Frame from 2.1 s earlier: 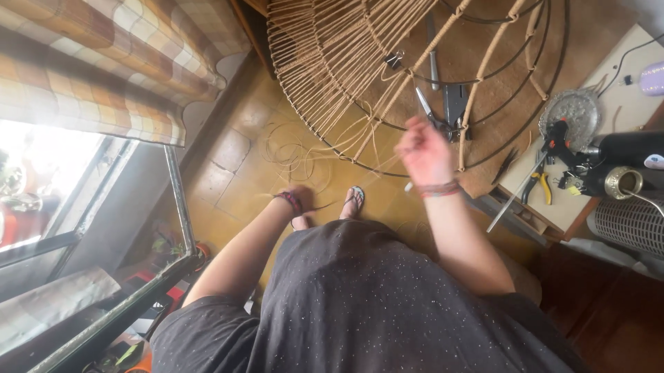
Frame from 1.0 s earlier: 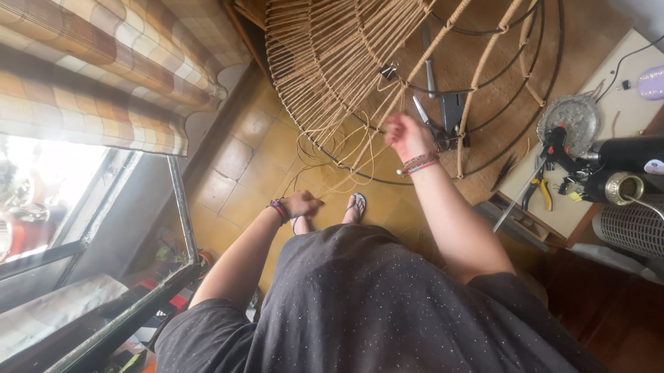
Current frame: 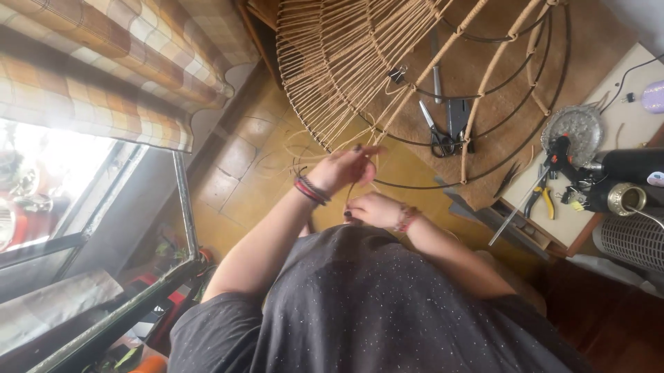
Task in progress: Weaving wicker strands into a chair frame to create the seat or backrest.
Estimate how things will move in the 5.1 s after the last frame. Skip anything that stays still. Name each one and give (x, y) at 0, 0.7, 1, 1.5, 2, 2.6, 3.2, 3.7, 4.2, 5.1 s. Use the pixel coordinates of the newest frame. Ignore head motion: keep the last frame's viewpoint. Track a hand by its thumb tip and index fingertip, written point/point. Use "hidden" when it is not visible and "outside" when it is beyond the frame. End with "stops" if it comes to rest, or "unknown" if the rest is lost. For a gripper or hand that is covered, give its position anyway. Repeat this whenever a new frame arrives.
long tan wicker strand: (353, 184) (359, 168) (370, 162) (382, 153) (380, 161) (387, 167) (377, 160) (371, 159) (372, 154) (356, 189)
left hand: (360, 153)/(371, 157) (364, 180)/(366, 183) (348, 160)/(363, 146) (320, 180)/(318, 181) (311, 195)/(303, 192) (324, 172)/(323, 170) (375, 151)/(370, 142) (367, 157)/(369, 155) (362, 160)/(364, 159) (372, 172)/(377, 178)
right hand: (356, 203)/(350, 207) (390, 161)/(385, 157) (394, 145)/(388, 144) (482, 79)/(474, 84) (502, 89)/(487, 86) (468, 109)/(460, 106) (405, 172)/(394, 163) (372, 129)/(369, 132) (366, 118)/(373, 123) (357, 209)/(354, 209)

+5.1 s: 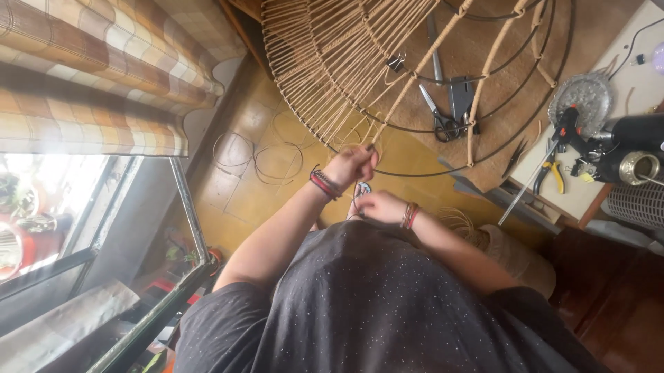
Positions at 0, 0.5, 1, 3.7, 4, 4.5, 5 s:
long tan wicker strand: (357, 186) (398, 195) (423, 167) (350, 204) (354, 216) (357, 201) (355, 205)
left hand: (372, 170)/(378, 175) (341, 175)/(349, 168) (351, 155)/(354, 159) (352, 181)/(373, 181) (332, 233)/(332, 225) (358, 195)/(372, 186) (361, 188)/(377, 184)
right hand: (360, 205)/(357, 206) (421, 165)/(413, 172) (429, 190)/(419, 194) (360, 230)/(356, 232) (393, 197)/(379, 186) (362, 224)/(359, 226) (356, 233)/(357, 239)

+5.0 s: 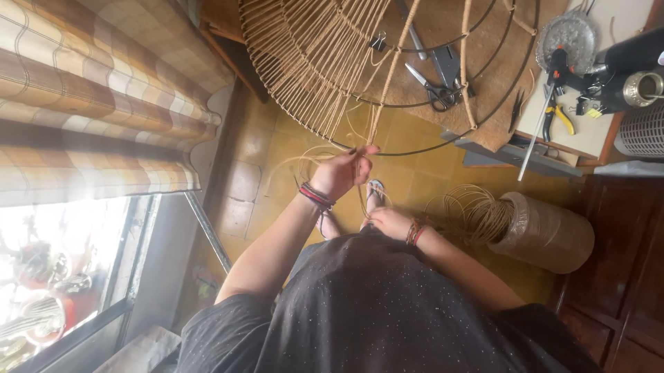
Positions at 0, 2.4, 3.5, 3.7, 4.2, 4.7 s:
long tan wicker strand: (360, 191) (369, 179) (347, 176) (346, 168) (375, 127) (376, 121)
left hand: (361, 171)/(376, 164) (365, 199)/(361, 213) (352, 165)/(363, 161) (351, 160)/(350, 150) (367, 106)/(364, 107) (356, 144)/(366, 129)
right hand: (369, 220)/(370, 225) (387, 180)/(370, 176) (376, 197)/(366, 195) (373, 200)/(369, 200) (396, 149)/(388, 144) (399, 72)/(390, 75)

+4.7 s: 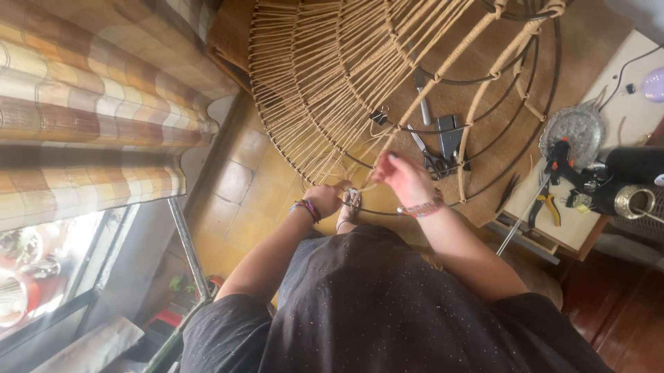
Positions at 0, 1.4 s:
long tan wicker strand: (361, 189) (359, 211)
left hand: (339, 199)/(353, 185) (346, 226)/(341, 228)
right hand: (389, 156)/(380, 157) (388, 207)/(373, 203)

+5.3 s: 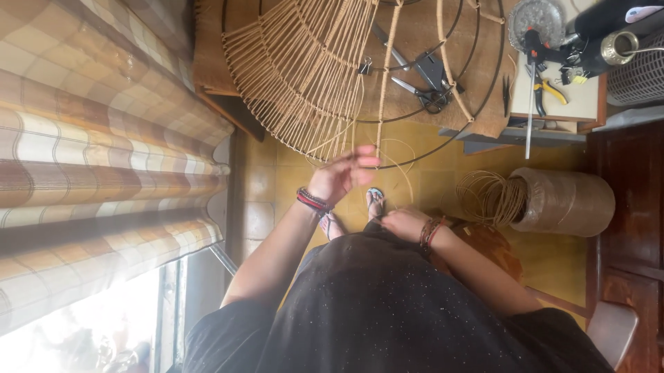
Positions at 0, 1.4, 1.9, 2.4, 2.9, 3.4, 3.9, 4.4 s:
long tan wicker strand: (386, 171) (377, 203) (367, 175) (363, 180) (358, 182) (356, 113) (349, 112) (350, 134)
black binder clip: (365, 67) (365, 67) (365, 67) (365, 67) (365, 67) (366, 71) (459, 43) (468, 87)
left hand: (365, 171)/(380, 158) (361, 195)/(366, 192) (356, 161)/(366, 154) (360, 172)/(367, 167) (359, 141)/(372, 129) (355, 121)/(356, 106) (346, 124)/(349, 108) (348, 134)/(358, 135)
right hand: (379, 220)/(375, 222) (399, 181)/(393, 195) (378, 214)/(373, 216) (382, 202)/(368, 197) (393, 183)/(381, 176) (369, 74)/(369, 69) (463, 50)/(465, 41) (475, 91)/(474, 93)

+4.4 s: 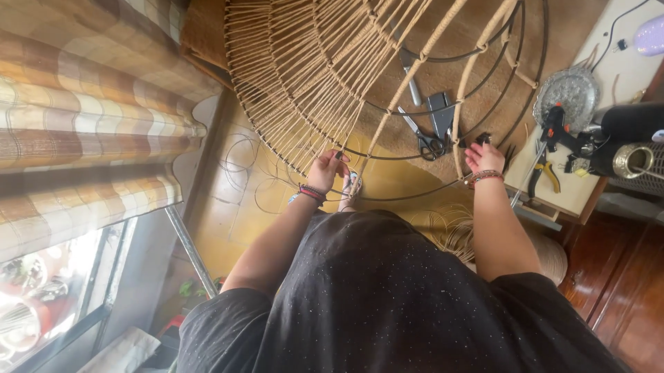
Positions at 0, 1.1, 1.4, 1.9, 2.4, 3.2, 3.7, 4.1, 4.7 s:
long tan wicker strand: (341, 155) (341, 161) (344, 160) (344, 157) (343, 158) (331, 169) (323, 150) (320, 165) (340, 166)
left hand: (339, 154)/(349, 159) (340, 158)/(347, 157) (342, 157)/(348, 158) (344, 160)/(347, 167) (342, 155)/(347, 159) (327, 169)/(336, 172) (322, 150)/(331, 159) (315, 165)/(324, 173) (336, 167)/(345, 175)
right hand: (488, 143)/(487, 144) (368, 157)/(381, 149) (367, 157)/(380, 152) stops

